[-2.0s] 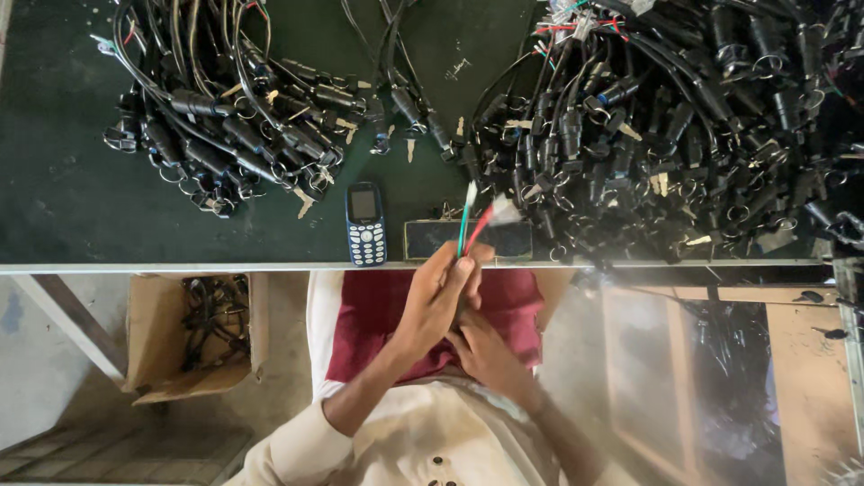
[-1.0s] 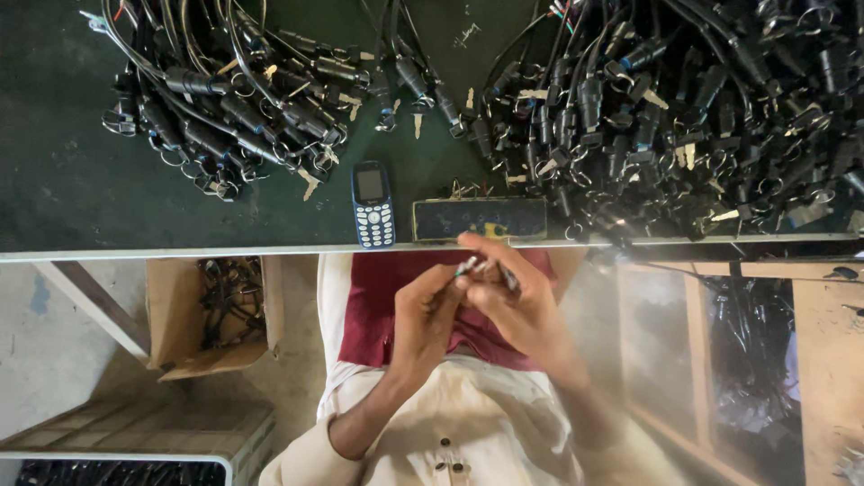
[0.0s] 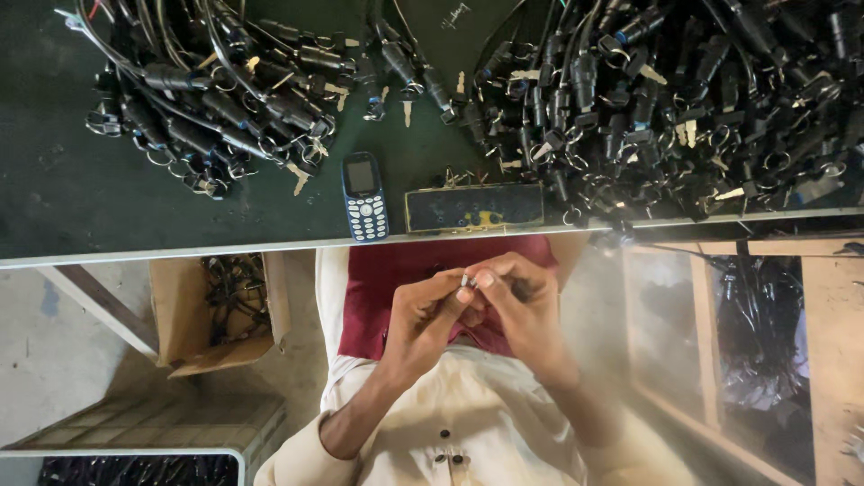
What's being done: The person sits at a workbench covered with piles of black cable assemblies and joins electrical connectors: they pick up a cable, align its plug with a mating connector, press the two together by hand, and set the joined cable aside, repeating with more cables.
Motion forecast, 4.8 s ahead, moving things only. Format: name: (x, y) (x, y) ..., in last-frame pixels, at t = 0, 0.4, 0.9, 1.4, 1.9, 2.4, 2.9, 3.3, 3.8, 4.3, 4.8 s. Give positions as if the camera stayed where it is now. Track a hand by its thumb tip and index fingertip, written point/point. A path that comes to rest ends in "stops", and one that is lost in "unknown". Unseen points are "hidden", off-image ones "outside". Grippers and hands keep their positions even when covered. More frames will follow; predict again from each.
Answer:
black cable with ignition lock: (467, 286) (468, 288) (462, 290) (458, 295) (425, 324) (441, 325) (449, 313) (443, 317) (452, 323) (460, 318) (419, 216)
pair of keys on a ring: hidden hidden hidden hidden hidden hidden (529, 313) (638, 269) (541, 289) (489, 292) (488, 298)
left hand: (468, 293)/(483, 290) (465, 294)/(480, 295) (467, 296)/(483, 291) (482, 308)/(486, 306) (336, 350)/(343, 342) (463, 350)/(468, 292) (481, 333)/(468, 304) (465, 332)/(469, 300) (474, 338)/(473, 304) (470, 332)/(478, 297) (458, 227)/(444, 181)
right hand: (483, 273)/(473, 272) (492, 277)/(477, 281) (481, 285)/(479, 292) (483, 290)/(480, 295) (437, 375)/(416, 325) (483, 346)/(463, 306) (521, 327)/(505, 303) (604, 278)/(607, 234) (541, 318)/(495, 293) (499, 312)/(474, 272) (695, 290)/(665, 240)

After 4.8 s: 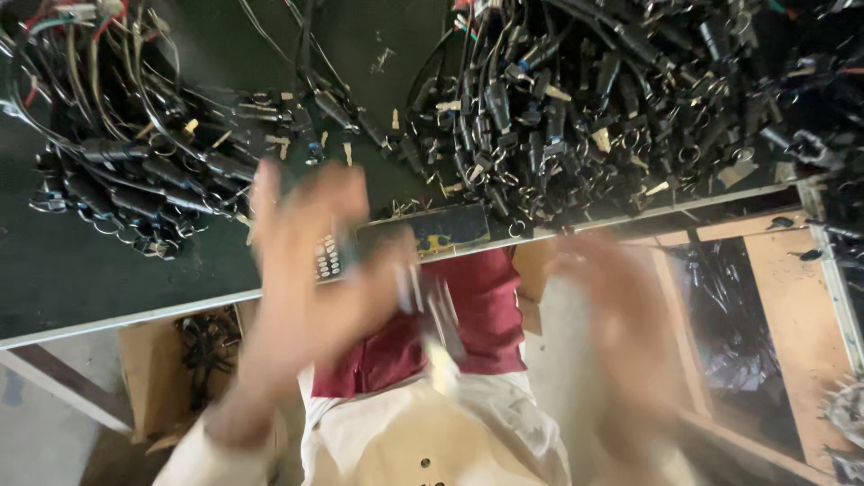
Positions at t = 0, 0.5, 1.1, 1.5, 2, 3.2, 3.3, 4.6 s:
black cable with ignition lock: (354, 250) (320, 119) stops
black cable with ignition lock: hidden (632, 37) (633, 27) (427, 232) (390, 265) (425, 314) (433, 323) (415, 311)
pair of keys on a ring: (435, 317) (352, 169) stops
left hand: (391, 255)/(366, 215) (392, 297)/(415, 281) (405, 298)/(420, 276) (431, 230)/(420, 199) (391, 257)/(416, 244) (434, 311)/(445, 330) (447, 324)/(456, 336) (418, 332)/(433, 323)
right hand: (610, 283)/(582, 241) (626, 54)/(644, 33) (646, 55)/(648, 50) (426, 317)/(434, 294) (620, 94)/(637, 84) (460, 291)/(448, 290) (471, 281)/(451, 288) (421, 313)/(417, 310)

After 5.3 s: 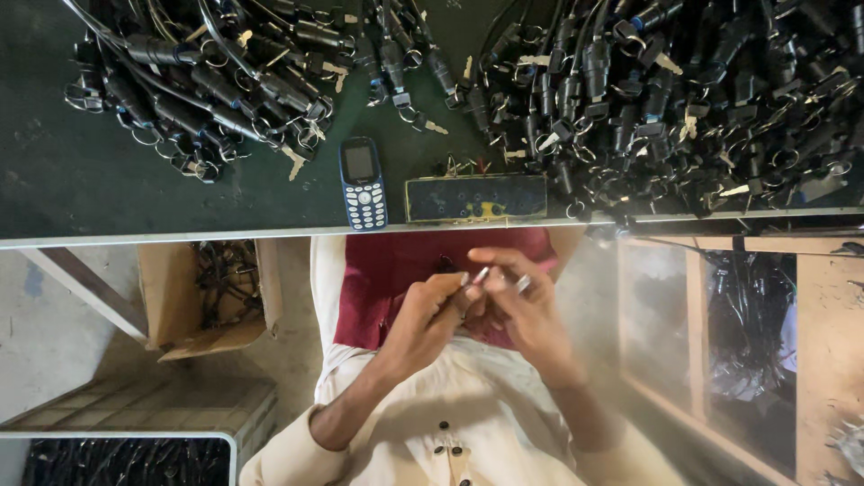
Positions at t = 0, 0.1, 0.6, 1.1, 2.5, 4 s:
left hand: (474, 290)/(473, 307) (472, 292)/(473, 305) (477, 285)/(490, 283) (474, 275)/(480, 279) (477, 249)/(478, 252) (471, 243)/(463, 257)
right hand: (497, 277)/(483, 270) (496, 270)/(488, 280) (503, 276)/(501, 280) (513, 273)/(505, 238) (499, 235)/(490, 247) (486, 243)/(478, 244)

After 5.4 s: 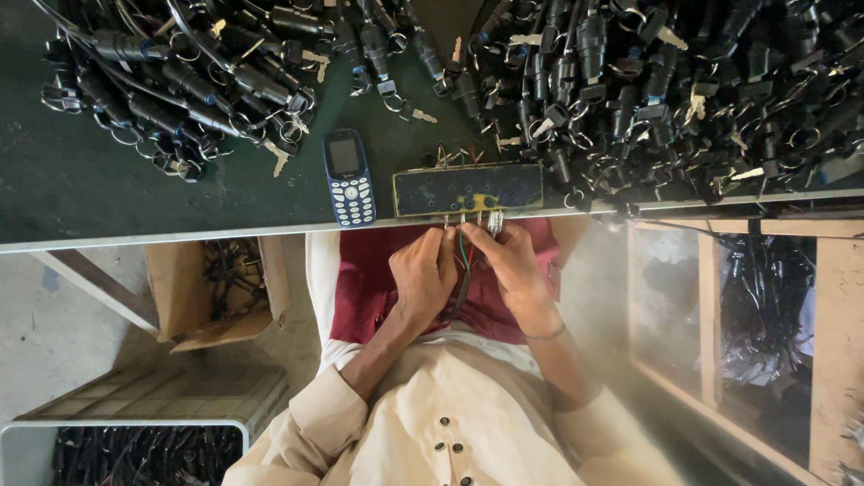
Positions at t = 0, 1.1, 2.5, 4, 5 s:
black cable with ignition lock: (462, 286) (461, 272) (467, 271) (474, 286) (478, 279)
pair of keys on a ring: hidden hidden hidden (607, 262) (570, 256)
left hand: (451, 233)/(444, 248) (452, 215)/(448, 237) (520, 291)/(518, 259) (528, 303)/(518, 268) (502, 288)/(500, 258)
right hand: (472, 231)/(466, 230) (455, 280)/(441, 272) (691, 241)/(762, 183) (578, 263)/(611, 239) (567, 257)/(574, 236)

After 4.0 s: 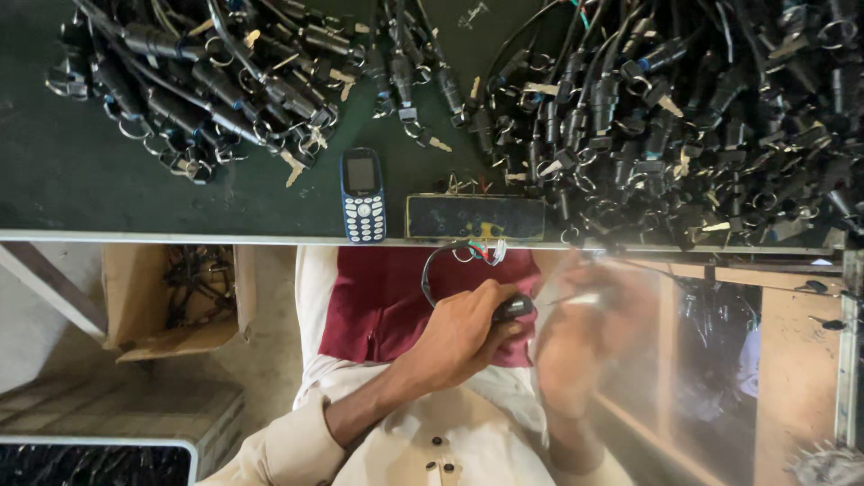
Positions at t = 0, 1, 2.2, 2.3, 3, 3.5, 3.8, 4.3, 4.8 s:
black cable with ignition lock: (466, 311) (470, 304) (477, 341) (477, 336) (463, 306) (610, 402) outside outside outside
pair of keys on a ring: (594, 297) (560, 289) (576, 304) (574, 296) (545, 295) hidden hidden hidden hidden
left hand: (519, 330)/(512, 297) (499, 315)/(500, 286) (450, 246)/(459, 251) (451, 242)/(461, 242) (502, 329)/(510, 298) (559, 453)/(614, 436) (396, 79)/(455, 20) (479, 326)/(492, 313) (363, 75)/(374, 59)
right hand: (568, 296)/(599, 276) (557, 290)/(564, 271) (576, 304)/(587, 281) (576, 294)/(584, 275) (547, 300)/(558, 269) (669, 314)/(672, 283) (660, 289)/(645, 256) (834, 3)/outside outside

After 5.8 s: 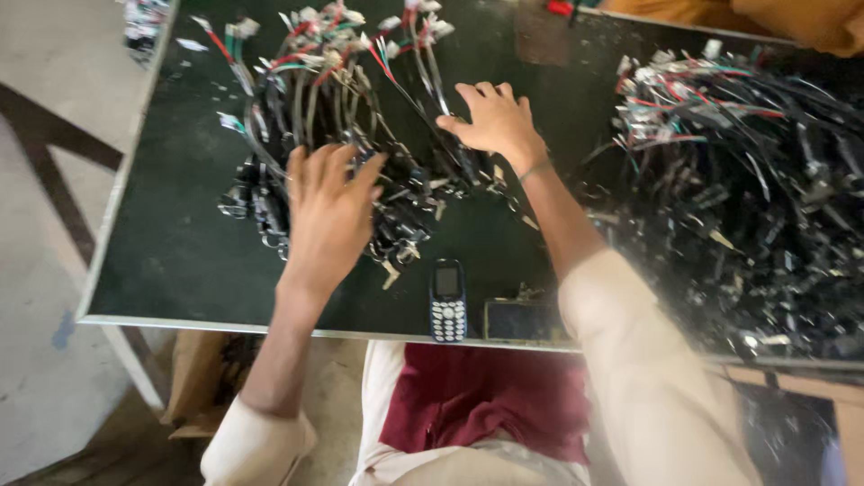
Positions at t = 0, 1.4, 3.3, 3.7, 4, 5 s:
black cable with ignition lock: hidden hidden outside (480, 356) (543, 360) (530, 383)
pile of black lock cables: (324, 162) (298, 161) (276, 152) stops
small bunch of black lock cables: (459, 135) (359, 164) hidden hidden hidden hidden
left hand: (373, 194)/(379, 156) (248, 166)/(226, 136) (145, 166)/(168, 154) (502, 335)/(513, 320) (541, 373)/(555, 386) (530, 376)/(543, 388)
right hand: (439, 129)/(456, 99) (342, 126)/(360, 92) outside (484, 389)/(483, 372) (557, 349)/(540, 343) (546, 365)/(535, 369)

